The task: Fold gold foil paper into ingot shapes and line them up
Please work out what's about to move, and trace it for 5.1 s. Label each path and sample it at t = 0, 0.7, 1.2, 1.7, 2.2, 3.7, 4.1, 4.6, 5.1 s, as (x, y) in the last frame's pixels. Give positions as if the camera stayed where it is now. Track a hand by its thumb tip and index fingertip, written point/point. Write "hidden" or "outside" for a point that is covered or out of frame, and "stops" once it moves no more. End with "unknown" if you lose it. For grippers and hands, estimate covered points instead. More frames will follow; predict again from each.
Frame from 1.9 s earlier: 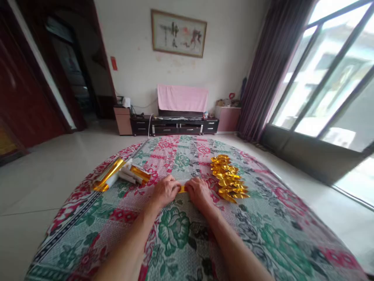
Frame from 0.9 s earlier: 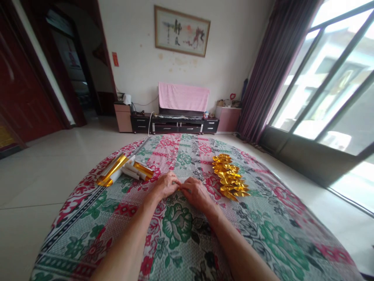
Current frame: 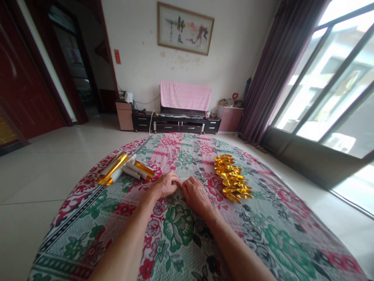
left hand: (176, 186)/(181, 187) (179, 183)/(179, 186) (179, 182)/(179, 185) (179, 181)/(178, 184) (180, 183)/(178, 187) (177, 182)/(178, 183) (181, 183)/(178, 181) (182, 183)/(179, 182) (186, 187)/(185, 187)
right hand: (182, 186)/(184, 189) (186, 186)/(186, 190) (187, 189)/(185, 191) (185, 186)/(186, 191) (186, 185)/(186, 191) (188, 191)/(182, 189) (188, 190)/(182, 190) (191, 190)/(185, 190) (194, 184)/(189, 184)

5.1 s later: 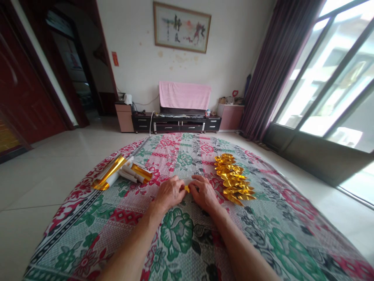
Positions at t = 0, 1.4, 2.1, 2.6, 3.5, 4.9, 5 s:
left hand: (185, 190)/(184, 189) (178, 186)/(183, 189) (178, 188)/(183, 190) (179, 191)/(182, 191) (183, 189)/(184, 190) (180, 185)/(179, 188) (181, 185)/(180, 188)
right hand: (193, 186)/(188, 187) (184, 194)/(182, 195) (184, 194)/(182, 195) (184, 192)/(184, 194) (190, 192)/(185, 192) (196, 193)/(188, 194) (196, 193)/(187, 192)

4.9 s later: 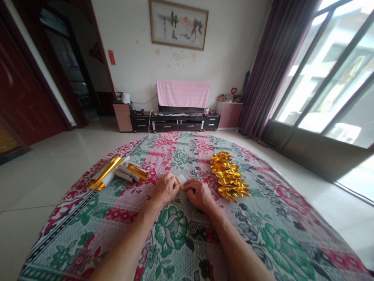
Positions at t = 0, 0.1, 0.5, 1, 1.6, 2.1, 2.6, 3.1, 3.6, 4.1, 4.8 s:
left hand: (176, 184)/(175, 187) (176, 184)/(175, 187) (176, 184)/(175, 187) (176, 185)/(177, 186) (174, 185)/(178, 181) (171, 185)/(178, 179) (171, 182)/(177, 183) (172, 183)/(179, 183) (172, 186)/(180, 187) (169, 184)/(179, 182) (169, 186)/(176, 187)
right hand: (191, 191)/(183, 192) (191, 191)/(182, 191) (190, 192)/(179, 190) (189, 191)/(179, 190) (189, 192)/(180, 191) (189, 191)/(179, 190) (189, 191)/(179, 190) (189, 191)/(180, 191) (187, 193)/(179, 194) (180, 182)/(177, 181) (180, 182)/(176, 183)

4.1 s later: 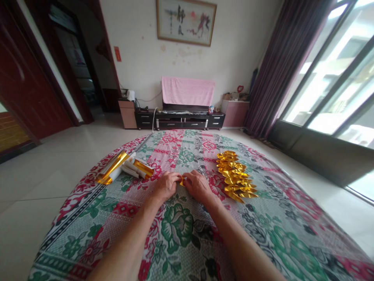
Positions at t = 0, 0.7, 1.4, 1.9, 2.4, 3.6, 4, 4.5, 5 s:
left hand: (174, 182)/(184, 180) (174, 184)/(182, 184) (183, 185)/(187, 186) (179, 180)/(183, 181) (179, 181)/(183, 181) (181, 181)/(188, 181) (182, 182)/(190, 181) (180, 183)/(187, 184) (179, 183)/(187, 182)
right hand: (185, 180)/(182, 179) (185, 180)/(181, 180) (188, 179)/(183, 177) (189, 180)/(184, 175) (188, 180)/(183, 180) (192, 176)/(188, 176) (192, 180)/(184, 177) (193, 181)/(185, 178) (187, 191)/(182, 183)

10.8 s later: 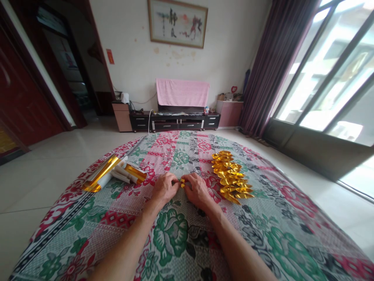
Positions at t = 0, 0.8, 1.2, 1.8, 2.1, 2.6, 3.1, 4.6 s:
left hand: (178, 183)/(178, 184) (178, 182)/(182, 181) (184, 188)/(186, 188) (180, 185)/(183, 180) (182, 186)/(185, 187) (185, 189)/(186, 187) (182, 185)/(185, 187) (182, 184)/(182, 187)
right hand: (187, 186)/(181, 180) (192, 184)/(186, 183) (197, 185)/(187, 184) (197, 189)/(186, 186) (193, 191)/(184, 187) (190, 188)/(186, 187) (191, 188)/(184, 186) (194, 185)/(187, 187)

